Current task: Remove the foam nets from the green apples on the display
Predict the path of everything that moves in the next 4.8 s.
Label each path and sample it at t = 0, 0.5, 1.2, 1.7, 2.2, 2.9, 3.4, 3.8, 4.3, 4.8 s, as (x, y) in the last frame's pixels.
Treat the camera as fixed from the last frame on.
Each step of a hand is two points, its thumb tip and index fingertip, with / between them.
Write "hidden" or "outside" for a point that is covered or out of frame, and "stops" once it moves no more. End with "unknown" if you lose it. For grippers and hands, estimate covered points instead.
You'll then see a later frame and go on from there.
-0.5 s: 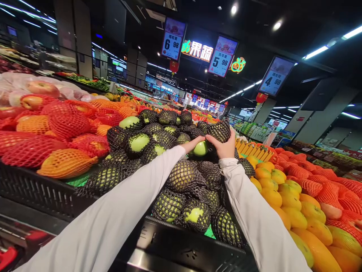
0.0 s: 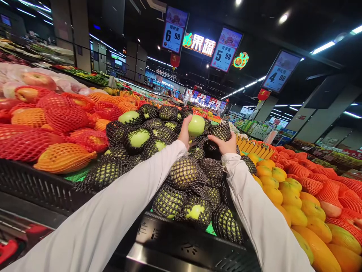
green apple in black foam net: (220, 133) (213, 135) hidden hidden hidden hidden hidden hidden hidden hidden
green apple: (199, 136) (197, 124) (206, 131) (220, 127) (229, 132) (227, 130) (211, 140) (204, 149) (201, 150) (201, 150)
black foam net: hidden hidden hidden hidden hidden (208, 139) (207, 115) (209, 123) (216, 122) (209, 125)
right hand: (208, 136)/(226, 130) (201, 137)/(216, 123) (198, 141)/(209, 121) (209, 129)/(226, 123) (225, 125)/(227, 132) (223, 125)/(225, 132) (199, 148)/(210, 135) (196, 146)/(205, 141) (219, 124)/(222, 126) (218, 130)/(219, 128)

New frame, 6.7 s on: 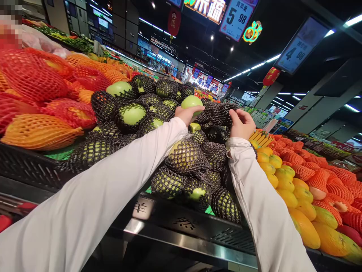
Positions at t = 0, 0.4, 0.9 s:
green apple: (192, 106) (187, 100) (206, 98)
black foam net: (221, 114) (227, 106) (221, 112)
left hand: (205, 106)/(192, 102) (192, 88)/(190, 102) (199, 84)/(215, 97)
right hand: (232, 110)/(236, 111) (242, 105)/(244, 112) (223, 107)/(227, 109)

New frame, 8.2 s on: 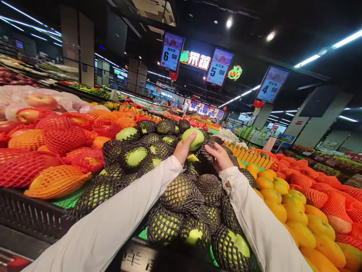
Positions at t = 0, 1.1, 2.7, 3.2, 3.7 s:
green apple: (193, 139) (202, 154) (199, 153) (208, 148) (213, 146)
black foam net: (208, 151) (202, 160) (199, 155) (207, 148) (211, 146)
left hand: (197, 132)/(197, 135) (204, 139)/(211, 146) (201, 142)/(201, 143) (196, 135)/(192, 141) (202, 136)/(201, 142)
right hand: (208, 144)/(208, 143) (213, 142)/(216, 146) (201, 154)/(203, 152) (210, 145)/(210, 144) (220, 141)/(216, 140)

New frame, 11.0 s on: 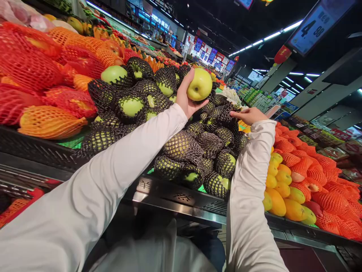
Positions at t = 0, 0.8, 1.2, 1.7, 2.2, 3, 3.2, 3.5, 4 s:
yellow-green apple: (199, 85) (188, 84) (193, 78) (199, 85) (198, 88) (200, 91) (198, 90) (209, 100) (202, 89)
black foam net: (224, 115) (224, 115) (224, 115) (215, 98) (221, 98) (227, 99) (227, 102) (232, 101) (221, 96)
left hand: (188, 72)/(198, 77) (176, 69)/(184, 74) (188, 69)/(195, 72) (195, 71)/(204, 81) (190, 68)/(201, 78) (196, 73)/(203, 83) (193, 72)/(202, 85) (204, 77)/(216, 89) (192, 68)/(207, 78)
right hand: (230, 112)/(240, 121) (225, 124)/(225, 117) (213, 121)/(215, 116) (221, 89)/(215, 93) (233, 93)/(235, 97) (240, 93)/(237, 93) (239, 94)/(237, 93) (236, 97)/(236, 96) (215, 105)/(220, 91)

